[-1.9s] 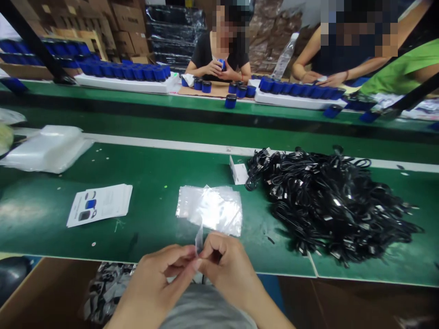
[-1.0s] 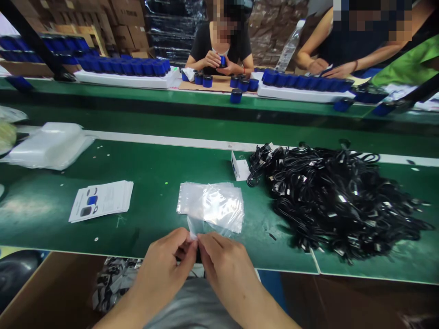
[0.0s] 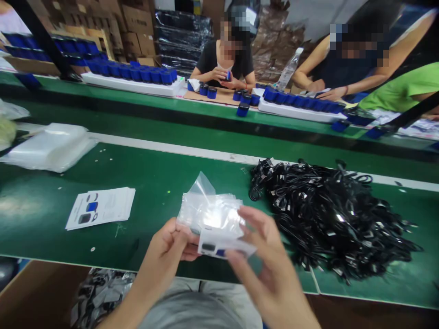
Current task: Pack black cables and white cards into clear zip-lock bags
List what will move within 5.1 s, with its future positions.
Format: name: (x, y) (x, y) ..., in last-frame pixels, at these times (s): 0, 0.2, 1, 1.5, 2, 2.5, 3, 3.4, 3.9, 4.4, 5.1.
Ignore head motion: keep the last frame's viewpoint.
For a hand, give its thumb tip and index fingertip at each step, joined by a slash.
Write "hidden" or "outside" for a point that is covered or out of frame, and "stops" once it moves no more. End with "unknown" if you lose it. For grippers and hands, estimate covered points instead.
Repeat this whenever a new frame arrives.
clear zip-lock bag: (198, 201) (203, 204) (215, 261) (174, 242) (180, 238) (179, 241) (179, 239) (181, 239) (193, 251) (201, 275) (198, 275)
folded white card: (225, 245) (229, 257) (221, 276) (178, 246) (180, 238) (180, 241) (180, 241) (182, 241) (191, 251) (201, 277) (198, 276)
coiled black cable: hidden hidden hidden hidden hidden (251, 184) (202, 260) (205, 273) (200, 255) (202, 272) (199, 274)
left hand: (194, 228)/(194, 241) (196, 230)/(196, 245) (207, 273)/(211, 284) (193, 273)/(190, 292) (194, 263)/(189, 278) (191, 258)/(189, 273) (188, 258)/(190, 270) (188, 264)/(190, 277) (198, 279)/(200, 294) (200, 276)/(201, 262) (189, 256)/(191, 267)
right hand: (234, 241)/(229, 239) (229, 264)/(233, 254) (224, 302)/(216, 308) (195, 257)/(194, 241) (246, 213)/(229, 203) (247, 191)/(241, 194) (206, 265)/(198, 276) (206, 290)/(192, 279) (206, 256)/(205, 251) (210, 277)/(208, 255) (218, 265)/(215, 276)

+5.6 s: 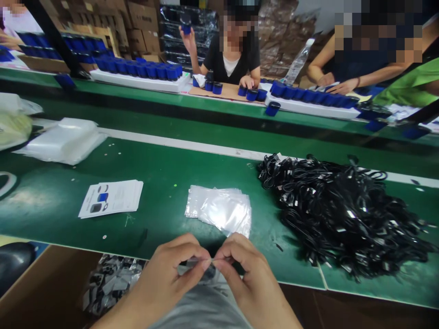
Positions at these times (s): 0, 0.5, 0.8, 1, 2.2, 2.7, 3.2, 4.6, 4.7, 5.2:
clear zip-lock bag: (208, 274) (166, 299) (68, 301) hidden hidden hidden hidden hidden hidden hidden
folded white card: (208, 276) (166, 301) (67, 303) hidden hidden hidden hidden hidden hidden hidden
coiled black cable: (209, 272) (161, 301) (76, 299) hidden hidden hidden hidden hidden hidden hidden
bunch of white cards: hidden hidden hidden hidden (115, 198) (134, 202) (193, 248) (192, 257) (196, 265) (203, 258)
left hand: (205, 258)/(209, 269) (157, 266)/(163, 282) (64, 284)/(67, 289) (60, 260)/(63, 249) (106, 210)/(118, 203) (113, 231)/(135, 224) (162, 242)/(172, 245) (184, 237)/(190, 231) (184, 238)/(189, 235) (196, 260)/(200, 258)
right hand: (219, 258)/(216, 268) (193, 268)/(190, 264) (205, 233)/(206, 212) (209, 231)/(205, 211) (186, 229)/(179, 218) (130, 203)/(131, 198) (211, 247)/(217, 225) (208, 269)/(195, 269) (213, 273)/(200, 267) (216, 258)/(213, 266)

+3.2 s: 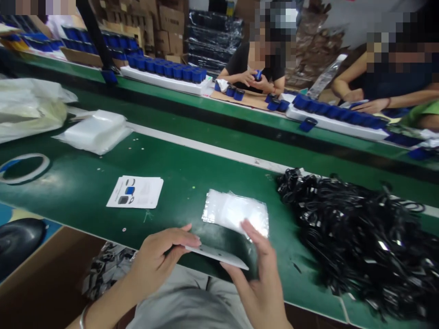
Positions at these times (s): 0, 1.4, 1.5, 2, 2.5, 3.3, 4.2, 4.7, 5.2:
bunch of white cards: (216, 255) (222, 265) (226, 275) (230, 268) (226, 277) (229, 282) (247, 304) (239, 296) (232, 289)
left hand: (185, 243)/(196, 249) (209, 243)/(214, 237) (209, 244)/(212, 241) (222, 268)/(223, 266) (232, 302)/(235, 266) (223, 280)/(222, 294) (234, 306)/outside unknown
right hand: (232, 257)/(242, 235) (237, 282)/(221, 278) (242, 286)/(226, 278) (240, 269)/(236, 277) (232, 273)/(236, 291) (227, 292)/(222, 299) (240, 305)/(233, 328) unknown

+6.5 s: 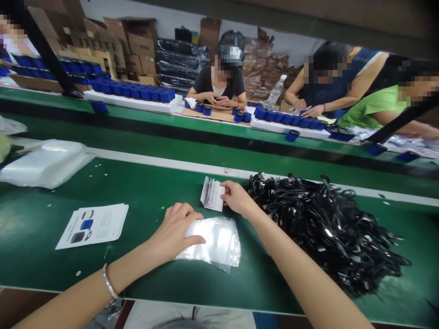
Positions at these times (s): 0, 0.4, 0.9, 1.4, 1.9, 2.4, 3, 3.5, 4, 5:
clear zip-lock bag: hidden (205, 240) (204, 260) (198, 257) (193, 267) (194, 270) (193, 272) (191, 268) (197, 267) (167, 249)
left hand: (202, 237)/(203, 222) (196, 221)/(195, 227) (183, 255)/(184, 215) (178, 259)/(180, 241) (196, 281)/(197, 303) (196, 284)/(194, 314) (186, 291)/(177, 318) (186, 291)/(178, 313) (182, 287)/(173, 315) (154, 264)/(144, 291)
right hand: (216, 189)/(217, 184) (224, 233)/(223, 221) (218, 263)/(221, 280) (212, 262)/(218, 280) (188, 291)/(202, 307) (195, 291)/(190, 316) (200, 302)/(190, 309) (198, 294)/(187, 306) (199, 289)/(188, 305) (214, 189)/(213, 198)

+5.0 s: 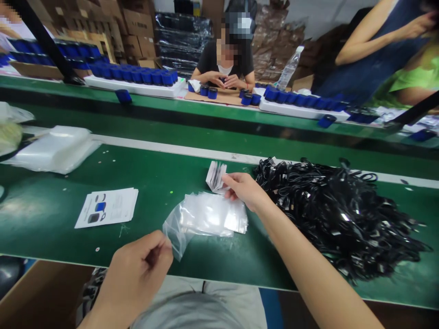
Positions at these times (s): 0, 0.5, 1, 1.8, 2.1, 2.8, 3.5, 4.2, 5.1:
clear zip-lock bag: (178, 228) (183, 194) (190, 203) (180, 245) (187, 242) (187, 239) (191, 237) (201, 248) (201, 278)
folded white card: (223, 181) (188, 249) (204, 256) (179, 248) (186, 242) (187, 240) (191, 237) (200, 248) (199, 286)
coiled black cable: hidden hidden hidden hidden (308, 245) (219, 268) (213, 261) (211, 258) (197, 272)
left hand: (166, 242)/(158, 265) (170, 215)/(172, 233) (180, 224)/(180, 245) (199, 273)/(200, 289) (199, 260)/(195, 274) (200, 255)/(203, 267) (197, 255)/(201, 263) (203, 271)/(207, 287) (211, 259)/(207, 260)
right hand: (223, 173)/(221, 182) (207, 251)/(205, 260) (212, 261)/(203, 263) (201, 263)/(196, 266) (299, 242)/(296, 235) (227, 263)/(216, 267) (219, 269)/(203, 254) (218, 271)/(217, 271) (220, 267)/(220, 264)

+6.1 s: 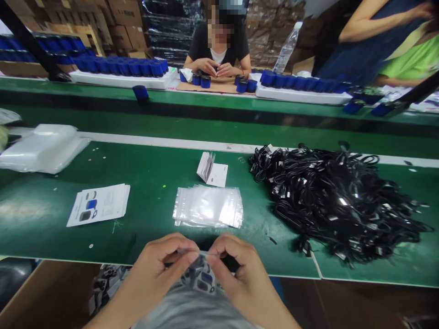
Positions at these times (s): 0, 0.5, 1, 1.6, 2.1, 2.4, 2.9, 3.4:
clear zip-lock bag: (200, 272) (156, 301) hidden hidden hidden hidden hidden hidden
folded white card: (203, 276) (153, 305) hidden hidden hidden hidden hidden hidden
coiled black cable: (192, 272) (140, 306) hidden hidden hidden hidden hidden hidden
clear zip-lock bag: hidden hidden (208, 207) (185, 239) (181, 240) (179, 236) (172, 236) (175, 240)
left hand: (195, 252)/(198, 260) (153, 270)/(152, 289) (149, 289)/(161, 273) (181, 228)/(192, 230) (157, 257)/(151, 237) (191, 259)/(195, 256) (185, 259)/(186, 268) (180, 251)/(176, 269)
right hand: (210, 256)/(209, 267) (175, 257)/(183, 262) (216, 223)/(210, 221) (217, 232)/(211, 218) (200, 251)/(201, 262) (188, 260)/(194, 270) (188, 260)/(189, 273) (200, 252)/(198, 265)

